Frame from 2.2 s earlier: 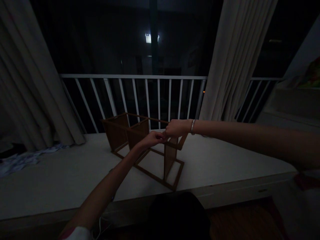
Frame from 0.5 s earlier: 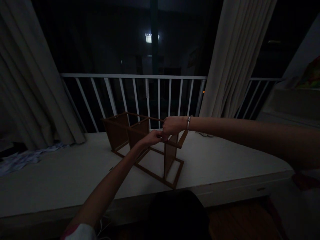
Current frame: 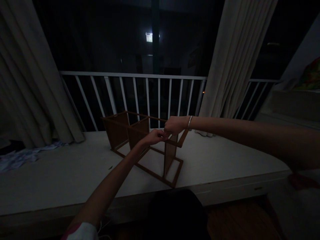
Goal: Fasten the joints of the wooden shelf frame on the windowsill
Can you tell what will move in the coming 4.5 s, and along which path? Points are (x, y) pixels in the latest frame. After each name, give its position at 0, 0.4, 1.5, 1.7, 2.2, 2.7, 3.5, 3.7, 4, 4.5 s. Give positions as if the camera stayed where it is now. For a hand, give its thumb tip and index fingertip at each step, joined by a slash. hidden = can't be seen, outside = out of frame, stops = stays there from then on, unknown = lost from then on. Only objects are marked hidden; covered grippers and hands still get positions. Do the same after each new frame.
small metal hex key: hidden hidden (165, 123) (168, 124) (171, 136) (166, 129) hidden hidden hidden hidden
right hand: (168, 136)/(170, 133) (168, 135)/(169, 135) (168, 128)/(169, 126) (170, 125)/(173, 125) (176, 138)/(176, 135) (171, 140)/(172, 137) (169, 139)/(170, 136) (172, 139)/(172, 137) (173, 137)/(170, 137) (172, 138)/(169, 138)

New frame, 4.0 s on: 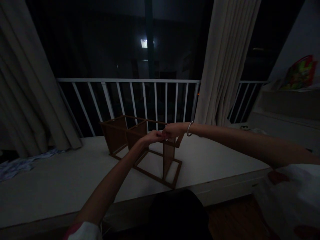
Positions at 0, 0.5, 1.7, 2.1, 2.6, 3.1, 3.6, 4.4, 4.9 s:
left hand: (165, 140)/(165, 141) (163, 141)/(165, 141) (163, 141)/(165, 141) (163, 142)/(165, 141) (163, 142)/(165, 141) (163, 142)/(164, 141) (162, 142)/(164, 141) (157, 136)/(159, 136) (159, 140)/(156, 143)

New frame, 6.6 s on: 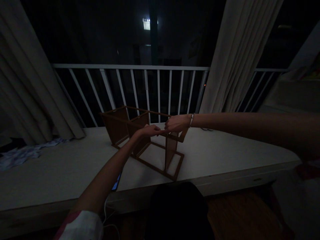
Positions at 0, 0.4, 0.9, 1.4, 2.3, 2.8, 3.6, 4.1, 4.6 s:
small metal hex key: hidden hidden (167, 112) (160, 113) hidden hidden hidden hidden hidden
left hand: (164, 132)/(158, 136) (163, 132)/(157, 136) (165, 131)/(163, 133) (162, 120)/(161, 120) (103, 173)/(105, 174) (105, 177)/(108, 179) (107, 177)/(107, 178) unknown
right hand: (172, 132)/(165, 132) (171, 131)/(165, 133) (170, 111)/(171, 112) (161, 115)/(160, 118) (171, 129)/(169, 128) stops

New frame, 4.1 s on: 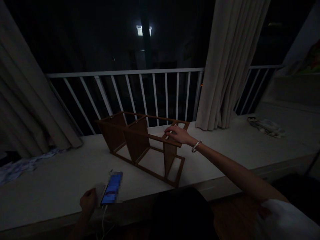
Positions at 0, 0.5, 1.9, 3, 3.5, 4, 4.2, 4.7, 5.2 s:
wooden shelf frame: (142, 144) (142, 146) (144, 144) (147, 145) (154, 146) (164, 149) (167, 150) (176, 149) (175, 146)
right hand: (168, 134)/(166, 132) (168, 135)/(166, 133) (178, 136)/(176, 137) unknown

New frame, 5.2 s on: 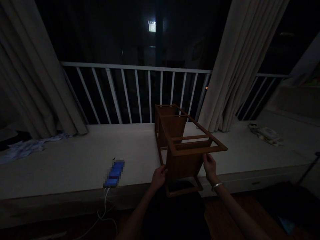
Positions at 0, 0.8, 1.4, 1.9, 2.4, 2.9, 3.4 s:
left hand: (167, 170)/(169, 167) (167, 168)/(169, 165) (160, 165)/(161, 161) (160, 166)/(161, 163) (135, 171)/(138, 166) (104, 173)/(105, 174) (108, 169)/(107, 172)
right hand: (205, 155)/(203, 156) (205, 153)/(203, 154) (198, 153)/(198, 157) (198, 154)/(198, 157) (198, 155)/(198, 158) (197, 155)/(197, 156) (196, 154)/(196, 153)

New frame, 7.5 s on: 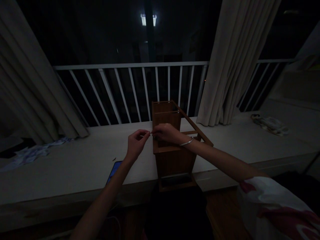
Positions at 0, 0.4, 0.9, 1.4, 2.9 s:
small metal hex key: (150, 133) (141, 139) (148, 137) (148, 135) (142, 139)
left hand: (150, 134)/(150, 133) (148, 138)/(148, 137) (149, 137)/(148, 138) (147, 136)/(146, 136) (151, 138)/(149, 140)

